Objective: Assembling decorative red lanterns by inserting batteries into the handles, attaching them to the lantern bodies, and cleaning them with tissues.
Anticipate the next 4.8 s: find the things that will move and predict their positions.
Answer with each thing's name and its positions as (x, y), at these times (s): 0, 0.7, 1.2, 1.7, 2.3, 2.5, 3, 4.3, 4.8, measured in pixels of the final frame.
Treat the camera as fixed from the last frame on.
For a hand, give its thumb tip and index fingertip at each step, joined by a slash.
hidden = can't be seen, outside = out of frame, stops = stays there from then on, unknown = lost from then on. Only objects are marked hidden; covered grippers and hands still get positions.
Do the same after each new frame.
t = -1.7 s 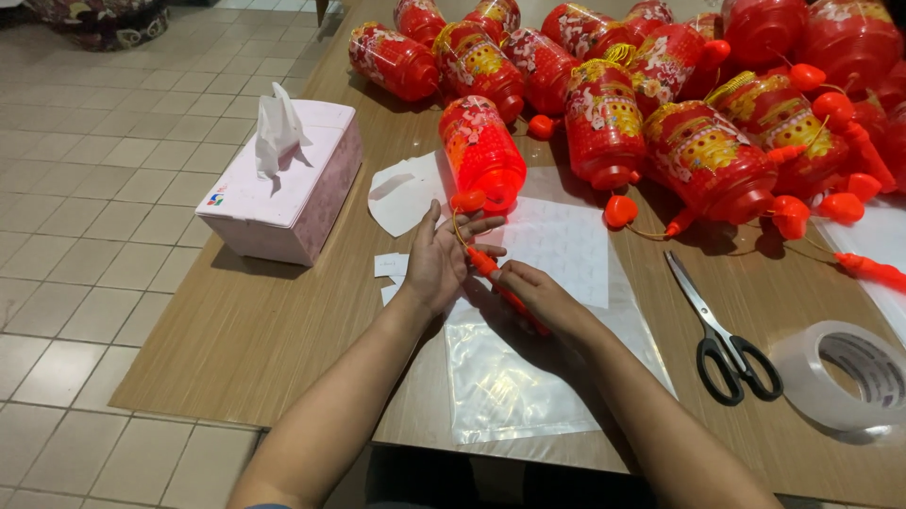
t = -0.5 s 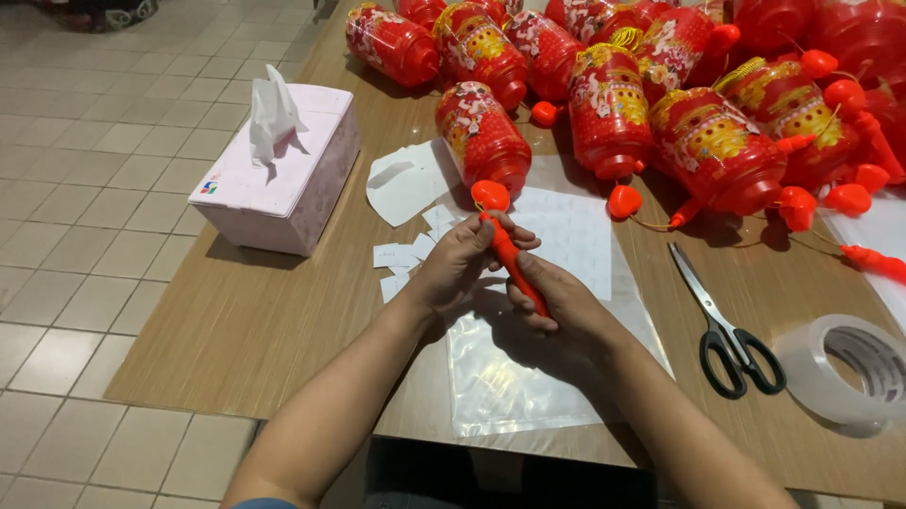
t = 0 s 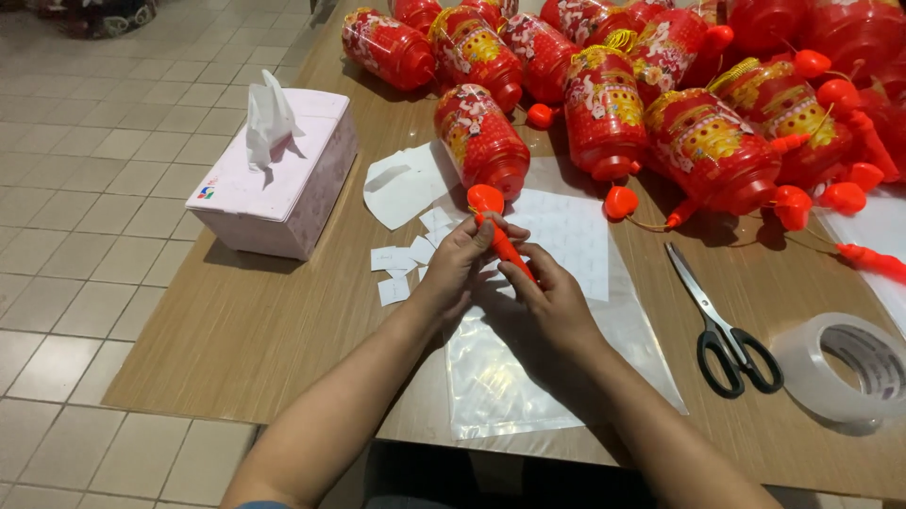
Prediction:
red tube handle: (512, 257) (520, 282) (515, 258) (509, 264) (515, 269) (533, 275) (535, 265) (568, 224) (537, 259)
small red handle cap: (493, 230) (494, 234) (496, 232) (493, 234) (491, 231) (493, 234) (494, 239) (500, 287) hidden
red heart ornament: (486, 199) (486, 202) (489, 205) (486, 205) (482, 203) (488, 202) (483, 207) (507, 228) (507, 228)
blue and white battery: hidden hidden hidden hidden hidden hidden hidden (550, 195) (490, 286)
left hand: (489, 218)/(504, 224) (483, 214)/(502, 226) (492, 218)/(508, 226) (486, 221)/(502, 227) (482, 212)/(499, 218) (486, 212)/(502, 220) (482, 211)/(496, 224) (501, 224)/(505, 238) (472, 224)/(531, 255)
right hand: (495, 264)/(497, 249) (509, 243)/(517, 318) (503, 273)/(508, 279) (507, 282)/(510, 277) (509, 266)/(499, 276) (518, 254)/(500, 287) (502, 272)/(521, 271) (552, 238)/(565, 220) (551, 273)/(537, 251)

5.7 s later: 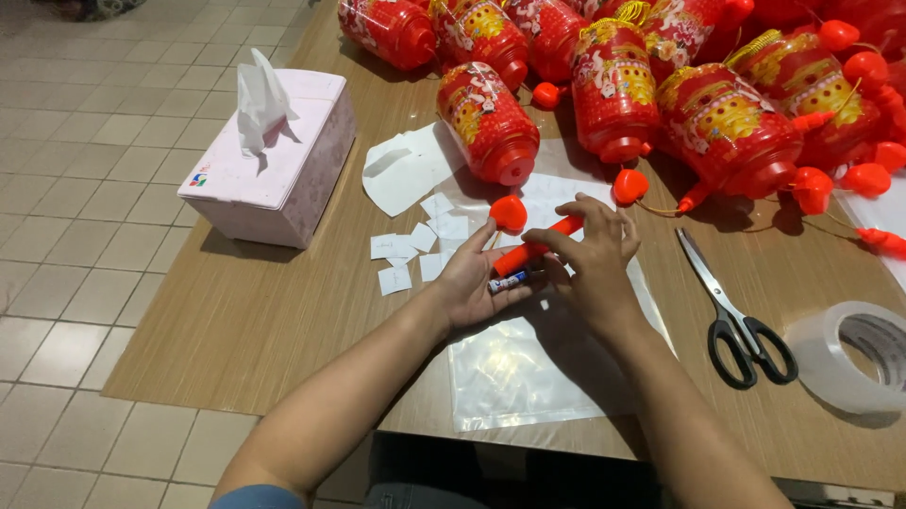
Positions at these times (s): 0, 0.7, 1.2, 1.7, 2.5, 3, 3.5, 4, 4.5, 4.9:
red tube handle: (537, 245) (592, 219) (565, 252) stops
blue and white battery: (508, 281) (490, 261) (497, 263) (526, 275) (644, 202) stops
blue and white battery: hidden (484, 249) (491, 251) (495, 268) (499, 247) (495, 263) (596, 210) (663, 208) (654, 210) (655, 210)
left hand: (484, 220)/(541, 254) (470, 202)/(527, 225) (473, 204)/(531, 227) (505, 239)/(523, 230) (509, 250)/(523, 229) (516, 249)/(531, 230) (520, 235)/(548, 237) (481, 200)/(515, 204) (491, 275)/(516, 261) (492, 283)/(505, 270)
right hand: (548, 259)/(533, 237) (582, 236)/(592, 209) (533, 252)/(537, 223) (500, 282)/(494, 257) (631, 220)/(652, 196) (573, 241)/(581, 218) (581, 234)/(586, 211) (650, 220)/(664, 204) (644, 227)/(661, 209) (615, 222)/(638, 206)

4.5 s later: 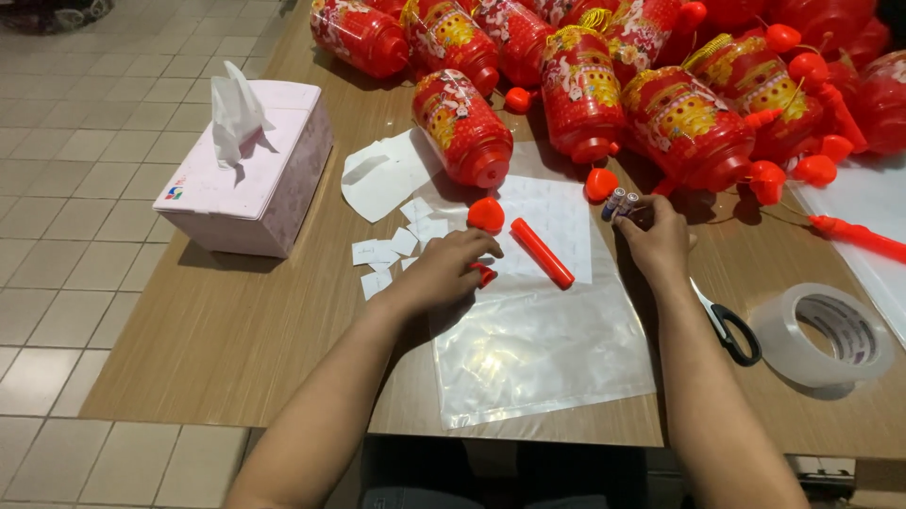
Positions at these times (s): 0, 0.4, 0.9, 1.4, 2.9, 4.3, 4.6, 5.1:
red tube handle: (542, 253) (542, 253) (555, 236) (544, 234) (541, 254) (529, 256) (540, 255) (531, 265)
small red handle cap: (483, 276) (484, 273) (490, 246) (493, 243) (494, 246) (494, 247) (496, 248) (498, 256)
left hand: (473, 276)/(497, 261) (475, 283)/(486, 270) (487, 258)/(490, 245) (492, 252)/(495, 239) (492, 256)/(493, 247) (492, 257)/(495, 243) (494, 257)/(495, 245) (496, 264)/(496, 251)
right hand: (617, 223)/(632, 205) (589, 219)/(610, 203) (554, 253)/(552, 229) (545, 257)/(543, 231) (542, 275)/(543, 252) (543, 259)/(542, 278) (535, 274)/(539, 253) (530, 274)/(521, 271)

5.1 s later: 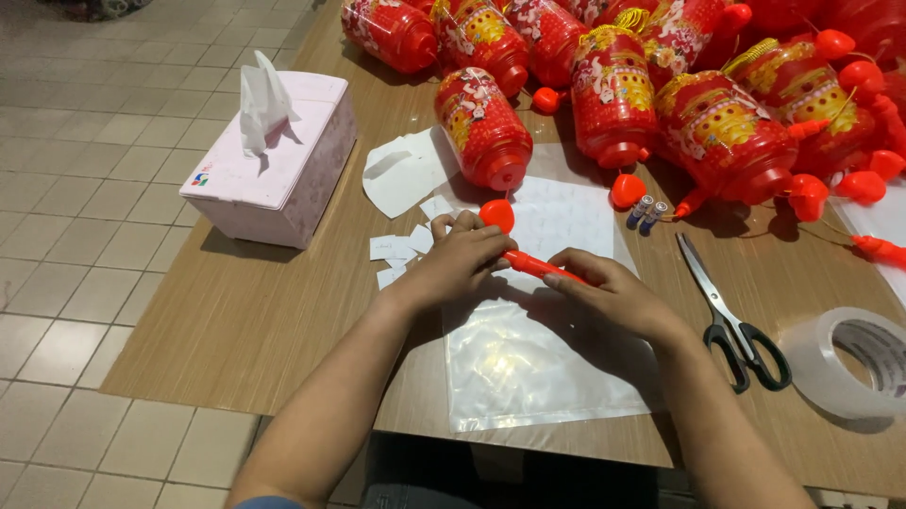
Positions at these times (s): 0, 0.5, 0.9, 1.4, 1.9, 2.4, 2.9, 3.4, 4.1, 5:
red decorated lantern: (483, 127) (483, 127) (483, 127) (483, 127) (500, 153) (553, 163) stops
red tube handle: (551, 273) (579, 256) (561, 257) (584, 232) (643, 211) (577, 226) (517, 212) (528, 218) (541, 272) (545, 270)
small red handle cap: (515, 259) (542, 225) (532, 231) (553, 196) (606, 266) (565, 277) (527, 287) (555, 261) (555, 271) (560, 269)
red heart ornament: (497, 215) (505, 207) (507, 204) (516, 194) (551, 250) hidden hidden hidden (598, 248) (598, 248)
loose white tissue: (406, 171) (406, 171) (413, 168) (370, 143) (453, 195) (555, 256) (518, 249) (439, 188) (525, 267) (526, 267)
left hand: (512, 267)/(514, 254) (443, 191)/(445, 171) (399, 202)/(392, 196) (315, 155)/(320, 164) (392, 162)/(397, 160) (567, 282)/(561, 249) (527, 223)/(523, 231) (425, 188)/(430, 203) (539, 261)/(506, 277) (541, 257)/(506, 275)
right hand: (547, 279)/(538, 275) (579, 248)/(561, 264) (567, 257)/(554, 267) (587, 261)/(597, 227) (667, 203)/(632, 196) (603, 233)/(552, 200) (552, 270)/(540, 244) (548, 265)/(561, 244) (546, 284)/(536, 266) (553, 287)/(550, 261)

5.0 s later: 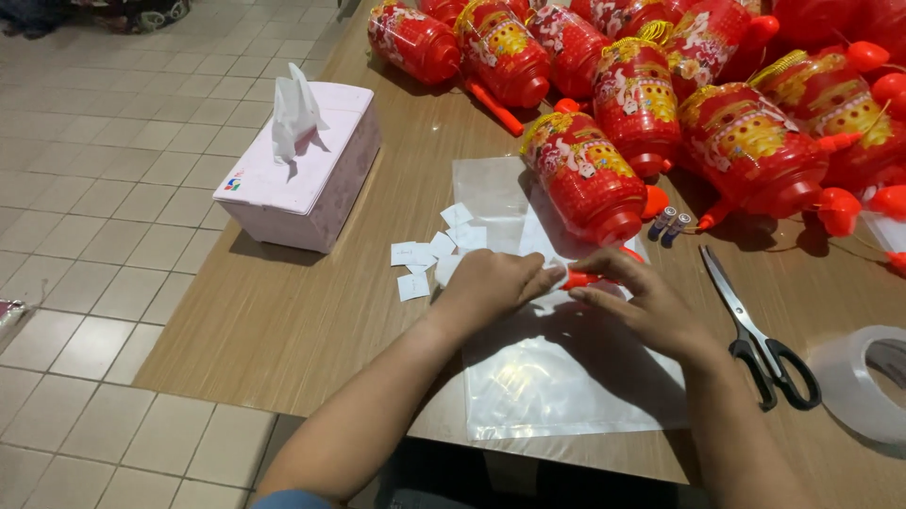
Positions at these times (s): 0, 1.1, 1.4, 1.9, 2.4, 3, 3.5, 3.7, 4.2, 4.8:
red tube handle: (566, 280) (568, 264) (561, 284) (558, 256) (539, 266) (569, 212) (619, 246) (621, 240) (604, 295) (631, 295)
small red handle cap: (582, 279) (607, 264) (578, 285) (627, 266) (569, 295) (562, 276) (555, 261) (553, 244) (580, 248) (622, 254)
red heart ornament: (630, 256) (630, 256) (630, 256) hidden hidden (554, 293) (543, 279) (536, 262) (549, 249) (568, 231)
loose white tissue: (549, 276) (520, 249) (546, 279) (507, 230) (493, 211) (544, 248) (540, 224) (523, 212) (557, 275) (520, 269)
left hand: (563, 266)/(527, 283) (534, 239)/(502, 271) (553, 261)/(523, 291) (503, 211)/(494, 249) (479, 224)/(491, 224) (547, 252)/(551, 235) (529, 222)/(536, 248) (503, 212)/(522, 236) (559, 269)/(546, 282) (513, 218)/(524, 221)
right hand: (574, 297)/(572, 271) (592, 274)/(586, 264) (565, 304)/(566, 281) (588, 283)/(592, 256) (554, 305)/(555, 286) (562, 288)/(560, 258) (648, 231)/(615, 232) (661, 224)/(624, 226) (582, 312)/(574, 283) (576, 278)/(568, 251)

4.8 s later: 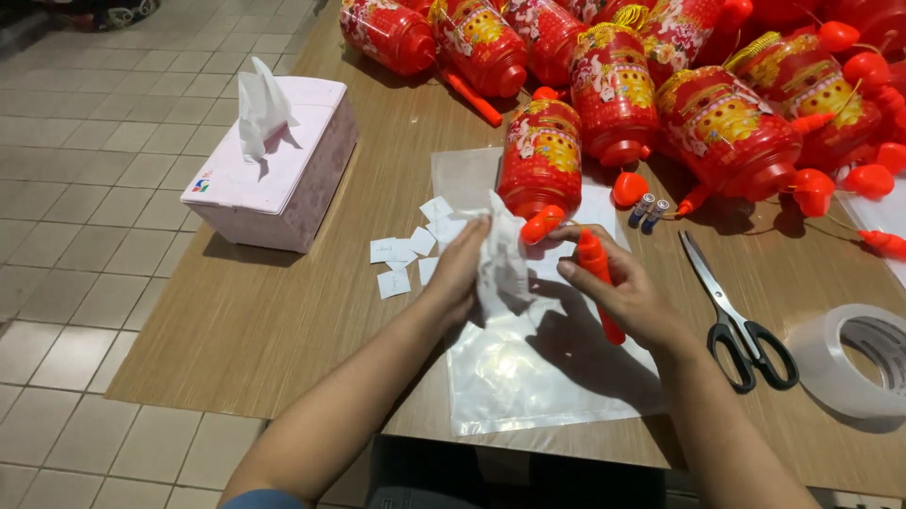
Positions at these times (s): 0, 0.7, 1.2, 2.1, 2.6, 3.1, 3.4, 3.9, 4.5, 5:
red decorated lantern: (542, 160) (542, 160) (517, 159) (481, 165) (509, 156) (539, 158) stops
red tube handle: (602, 287) (648, 302) stops
small red handle cap: (589, 246) (569, 305) stops
red heart ornament: (542, 223) (528, 264) (542, 257) (559, 241) (568, 232) (539, 250) (532, 251) (533, 258) (538, 261) (543, 264)
loose white tissue: (501, 262) (508, 222) (507, 212) (565, 246) (523, 244) (507, 288) (522, 300) (500, 312) (569, 236) (528, 209)
left hand: (491, 211)/(504, 213) (525, 251)/(523, 229) (504, 246)/(504, 242) (545, 265)/(546, 261) (522, 232)/(526, 259) (546, 242)/(538, 254) (526, 220)/(554, 239) (537, 242)/(541, 251) (551, 273)/(560, 241) (494, 225)/(502, 204)
right hand: (554, 270)/(546, 243) (529, 274)/(518, 269) (545, 262)/(551, 244) (552, 265)/(564, 228) (577, 246)/(583, 218) (540, 267)/(550, 230) (533, 268)/(544, 235) (528, 276)/(537, 238) (556, 271)/(559, 227) (551, 276)/(549, 247)

